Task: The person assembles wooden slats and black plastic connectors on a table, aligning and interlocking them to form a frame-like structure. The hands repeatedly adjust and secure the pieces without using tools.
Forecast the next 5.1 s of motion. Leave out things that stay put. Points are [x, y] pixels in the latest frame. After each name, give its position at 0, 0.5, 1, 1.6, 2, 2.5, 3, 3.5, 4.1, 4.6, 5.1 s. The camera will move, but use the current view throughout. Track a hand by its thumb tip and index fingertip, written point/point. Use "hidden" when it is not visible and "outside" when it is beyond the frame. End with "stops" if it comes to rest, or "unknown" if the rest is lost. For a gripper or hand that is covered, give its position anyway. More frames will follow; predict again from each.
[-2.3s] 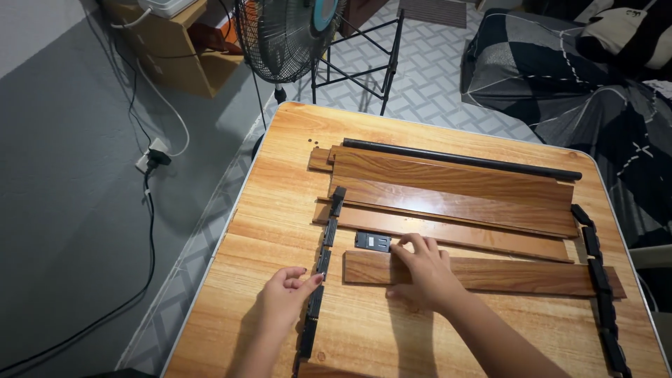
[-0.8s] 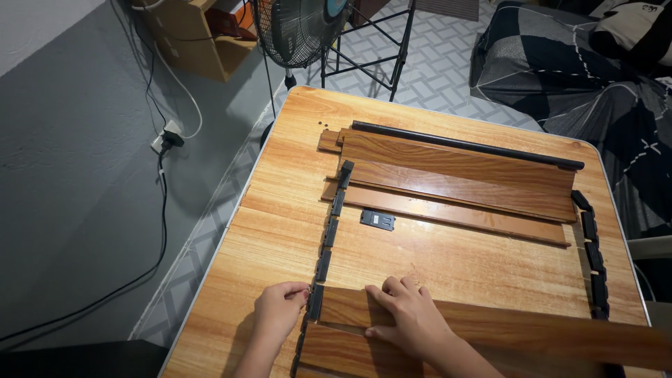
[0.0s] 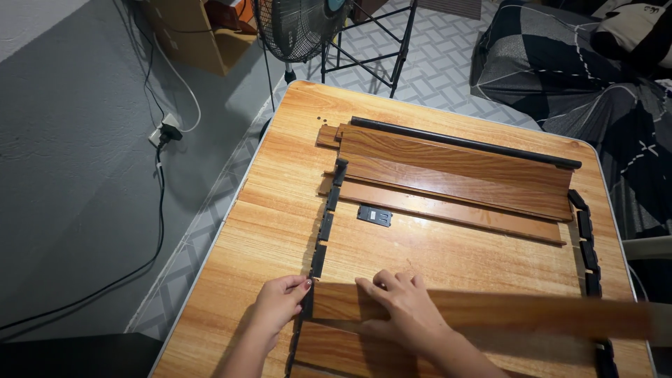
brown wood-grain slat: [483, 311] [483, 342] [476, 342] [471, 332] [466, 343] [479, 340] [469, 361] [455, 361] [470, 339] [465, 337] [470, 328]
right hand: [365, 329]/[359, 279] [356, 340]/[356, 288] [352, 342]/[358, 287] [353, 292]/[358, 294] [346, 295]/[353, 299] [343, 289]/[351, 293] [332, 345]/[338, 274] [321, 341]/[336, 279] [318, 328]/[335, 272] [314, 328]/[334, 267] [326, 291]/[331, 277]

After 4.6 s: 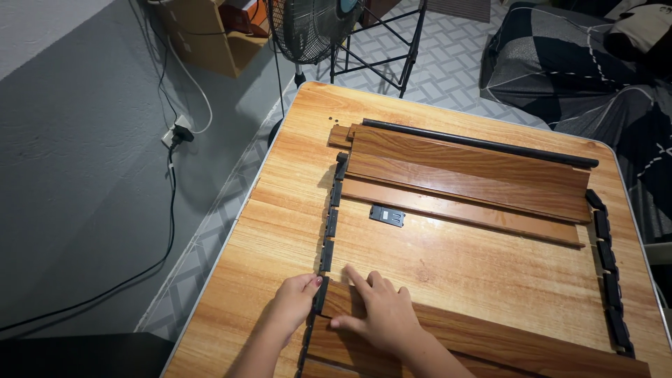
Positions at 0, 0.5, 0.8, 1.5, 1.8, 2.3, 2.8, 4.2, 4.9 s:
brown wood-grain slat: [483, 339] [489, 329] [492, 319] [471, 348] [472, 351] [493, 346] [476, 335] [482, 338] [519, 329]
left hand: [319, 279]/[323, 282] [324, 278]/[330, 280] [322, 279]/[329, 284] [319, 277]/[328, 283] [319, 273]/[326, 278] [332, 279]/[328, 280] [330, 283]/[323, 287] [321, 289]/[329, 295] [367, 316]/[368, 318]
right hand: [328, 327]/[347, 267] [340, 290]/[344, 277] [333, 302]/[343, 275] [329, 326]/[344, 277] [327, 326]/[340, 275] [332, 327]/[340, 275] [327, 326]/[339, 275] [337, 310]/[354, 289] [403, 348]/[394, 339]

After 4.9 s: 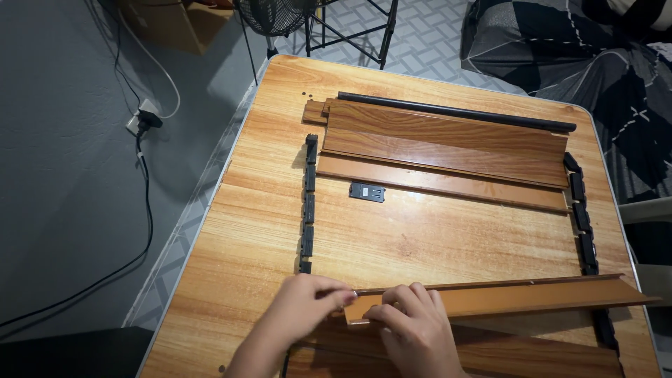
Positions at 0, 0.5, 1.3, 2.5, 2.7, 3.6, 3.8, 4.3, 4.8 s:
brown wood-grain slat: [496, 298] [488, 303] [497, 314] [494, 322] [498, 322] [503, 315] [476, 329] [472, 309] [470, 298]
left hand: [346, 296]/[349, 298] [357, 291]/[356, 283] [364, 288]/[375, 283] [371, 306]/[375, 301] [370, 312]/[370, 305] [293, 266]/[295, 269] [301, 266]/[301, 267] [302, 268]/[304, 268] [300, 264]/[307, 263]
right hand: [384, 324]/[374, 317] [374, 291]/[378, 278] [374, 273]/[378, 272] [365, 283]/[376, 286] [362, 286]/[380, 294] [367, 292]/[387, 293] [337, 283]/[361, 291] [321, 290]/[349, 297] [316, 284]/[355, 290]

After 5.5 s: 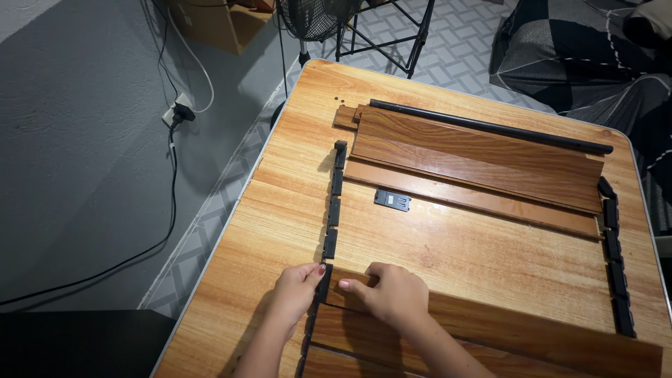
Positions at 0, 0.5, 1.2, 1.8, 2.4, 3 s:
brown wood-grain slat: [491, 328] [488, 316] [490, 317] [487, 329] [494, 329] [479, 333]
right hand: [335, 286]/[373, 293] [339, 285]/[368, 289] [337, 277]/[366, 289] [336, 277]/[361, 270] [335, 305]/[347, 259] [336, 300]/[352, 260]

